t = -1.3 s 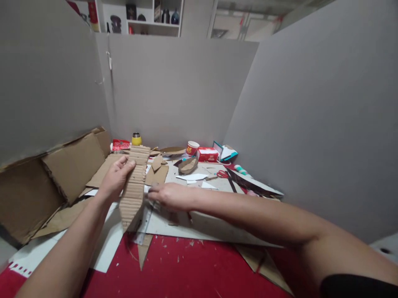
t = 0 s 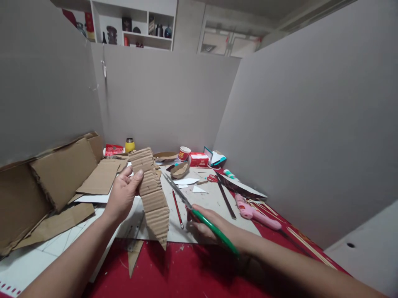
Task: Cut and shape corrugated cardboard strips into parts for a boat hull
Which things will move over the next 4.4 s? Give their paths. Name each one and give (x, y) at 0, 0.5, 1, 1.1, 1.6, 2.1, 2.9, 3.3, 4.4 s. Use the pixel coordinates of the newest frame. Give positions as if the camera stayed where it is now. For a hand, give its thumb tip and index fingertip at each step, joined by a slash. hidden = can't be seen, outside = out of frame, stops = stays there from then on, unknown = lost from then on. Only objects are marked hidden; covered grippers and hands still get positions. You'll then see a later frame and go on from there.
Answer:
pointed corrugated cardboard strip: (151, 195) (152, 194) (156, 195) (156, 196) (157, 196) (153, 189) (154, 189) (159, 196) (170, 218)
large scissors with green and orange handles: (197, 214) (185, 220) (189, 222) (189, 222) (190, 222) (196, 231) (194, 225) (194, 225) (200, 237)
left hand: (146, 171)/(145, 164) (145, 172)/(143, 165) (153, 178)/(150, 169) (154, 179)/(150, 169) (154, 178)/(151, 170) (150, 175)/(144, 164) (155, 179)/(149, 169) (160, 183)/(154, 175) (159, 185)/(158, 181)
right hand: (193, 225)/(191, 222) (179, 233)/(179, 233) (179, 230)/(182, 235) (181, 229)/(182, 236) (184, 231)/(180, 235) (190, 242)/(188, 242) (187, 234)/(194, 241) (185, 233)/(189, 241) (181, 238)/(180, 235)

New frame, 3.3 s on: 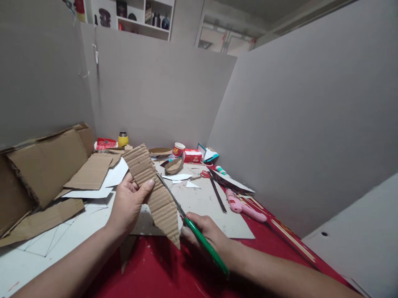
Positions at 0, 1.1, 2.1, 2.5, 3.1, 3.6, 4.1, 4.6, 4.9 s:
pointed corrugated cardboard strip: (154, 192) (166, 213) (173, 222) (172, 226) (175, 246) (132, 156) (133, 154) (141, 162) (148, 164)
large scissors with green and orange handles: (188, 220) (195, 232) (203, 239) (206, 246) (190, 215) (202, 196) (206, 197) stops
thin curved cardboard sliver: hidden hidden hidden hidden hidden (154, 198) (152, 197) outside hidden
left hand: (156, 179)/(150, 170) (155, 180)/(153, 176) (160, 185)/(161, 184) (154, 177)/(157, 179) (162, 184)/(161, 187) (100, 154)/(99, 153) (104, 157)/(104, 157) (114, 158)/(112, 159) (120, 162)/(120, 161)
right hand: (180, 228)/(183, 236) (176, 233)/(174, 230) (175, 239)/(172, 228) (174, 242)/(169, 231) (181, 219)/(184, 229) (206, 200)/(213, 204) (152, 208)/(152, 206) outside (170, 285)/(161, 292)

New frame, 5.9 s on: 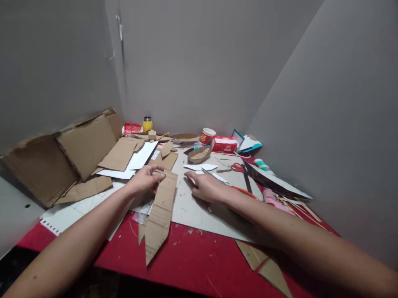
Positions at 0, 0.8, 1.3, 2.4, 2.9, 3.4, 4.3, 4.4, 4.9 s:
pointed corrugated cardboard strip: (160, 213) (183, 192) stops
red pencil: (191, 185) (190, 167) (212, 179) (220, 178) (230, 172) (225, 174) (216, 183) (215, 185) (210, 182)
clear plastic ruler: (142, 212) (151, 190) (153, 182) (188, 170) (190, 168) (191, 169) (167, 186) (167, 189) (186, 190)
left hand: (169, 176)/(167, 173) (160, 182)/(152, 184) (152, 187)/(152, 181) (183, 173)/(178, 193) (167, 170)/(170, 173) (166, 164)/(171, 164) (173, 182)/(167, 188) (173, 185)/(164, 189) (187, 186)/(179, 190)
right hand: (196, 188)/(184, 176) (198, 166)/(196, 161) (196, 171)/(198, 177) (201, 166)/(199, 178) (207, 160)/(206, 171) (206, 162)/(204, 171) (200, 180)/(197, 174) (198, 184)/(195, 176) (192, 176)/(188, 176)

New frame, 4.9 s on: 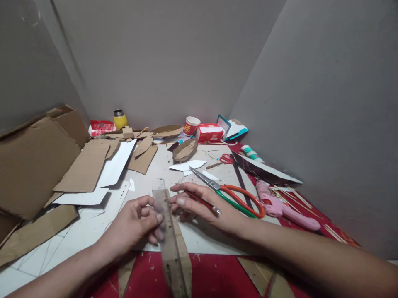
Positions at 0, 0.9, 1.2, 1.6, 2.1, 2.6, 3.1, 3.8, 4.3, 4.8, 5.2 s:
pointed corrugated cardboard strip: (174, 244) (174, 244) (174, 244) (174, 244) (174, 237) (173, 231) (171, 225) (170, 219) (172, 228) (170, 221) (170, 221)
red pencil: (200, 200) (203, 187) (204, 190) (204, 193) (211, 187) (217, 179) (216, 178) (224, 172) (223, 175) (209, 184) (203, 195)
clear plastic ruler: (169, 234) (187, 221) (185, 218) (186, 223) (190, 218) (194, 207) (194, 206) (202, 196) (200, 202) (185, 204) (176, 214)
left hand: (171, 216)/(163, 217) (150, 181)/(151, 185) (138, 186)/(139, 190) (137, 198)/(141, 199) (176, 288)/(181, 232) (161, 252)/(172, 210) (162, 207)/(167, 184) (175, 256)/(192, 245) (166, 267)/(186, 236) (162, 215)/(166, 202) (172, 207)/(167, 213)
right hand: (177, 201)/(172, 195) (183, 184)/(188, 187) (181, 186)/(185, 191) (180, 190)/(184, 193) (186, 181)/(189, 184) (189, 175)/(191, 178) (188, 175)/(190, 177) (197, 167)/(198, 168) (194, 168)/(197, 171) (182, 183)/(186, 184) (176, 195)/(180, 195)

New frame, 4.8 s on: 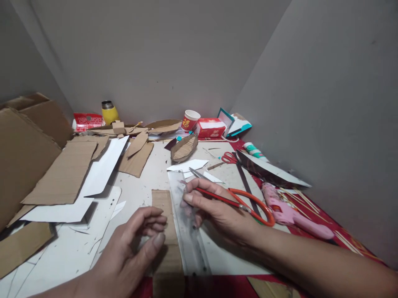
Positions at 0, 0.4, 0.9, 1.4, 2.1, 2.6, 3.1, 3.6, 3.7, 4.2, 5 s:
pointed corrugated cardboard strip: (168, 247) (168, 247) (168, 247) (168, 247) (168, 247) (180, 215) (181, 216) (181, 219) (186, 229) (194, 243) (194, 243)
red pencil: (218, 197) (210, 211) (191, 212) (199, 219) (227, 199) (217, 205) (207, 202) (207, 209) (208, 208) (206, 200) (201, 201)
clear plastic ruler: (188, 223) (176, 238) (155, 238) (167, 232) (195, 205) (187, 207) (196, 218) (195, 219) (196, 218) (193, 215) (192, 217)
left hand: (159, 237)/(163, 218) (171, 229)/(164, 234) (159, 218)/(153, 203) (162, 213)/(145, 184) (155, 193)/(159, 177) (143, 202)/(145, 199) (147, 223)/(155, 207) (140, 227)/(148, 225) (138, 219)/(144, 215) (141, 204)/(144, 210) (138, 200)/(137, 211)
right hand: (183, 195)/(187, 194) (177, 212)/(181, 209) (179, 222)/(170, 199) (174, 226)/(178, 214) (192, 187)/(203, 191) (192, 197)/(198, 198) (188, 198)/(193, 199) (189, 203)/(192, 204) (188, 204)/(192, 205) (185, 197)/(191, 199) (180, 199)/(187, 200)

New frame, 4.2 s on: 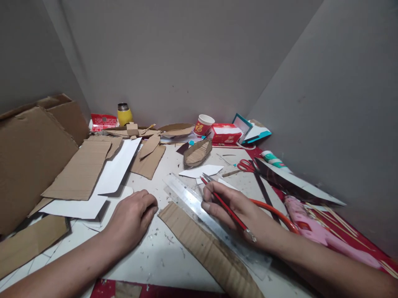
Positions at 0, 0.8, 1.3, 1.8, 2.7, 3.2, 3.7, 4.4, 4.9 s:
pointed corrugated cardboard strip: (206, 250) (206, 250) (206, 250) (206, 250) (206, 250) (206, 250) (206, 250) (207, 268) (209, 268)
red pencil: (228, 209) (221, 209) (219, 208) (220, 211) (221, 211) (220, 214) (226, 218) (245, 193) (231, 206)
clear plastic ruler: (213, 223) (211, 226) (208, 224) (207, 225) (208, 225) (208, 232) (212, 243) (222, 213) (205, 220)
left hand: (154, 206)/(156, 212) (152, 202)/(150, 213) (156, 206)/(155, 212) (144, 228)/(140, 237) (139, 246)/(146, 253) unknown
right hand: (203, 203)/(210, 206) (198, 205)/(205, 206) (196, 203)/(204, 207) (197, 205)/(204, 208) (199, 211)/(206, 211) (200, 216)/(206, 213) (200, 222)/(206, 216) (213, 189)/(218, 190) (202, 209)/(205, 204)

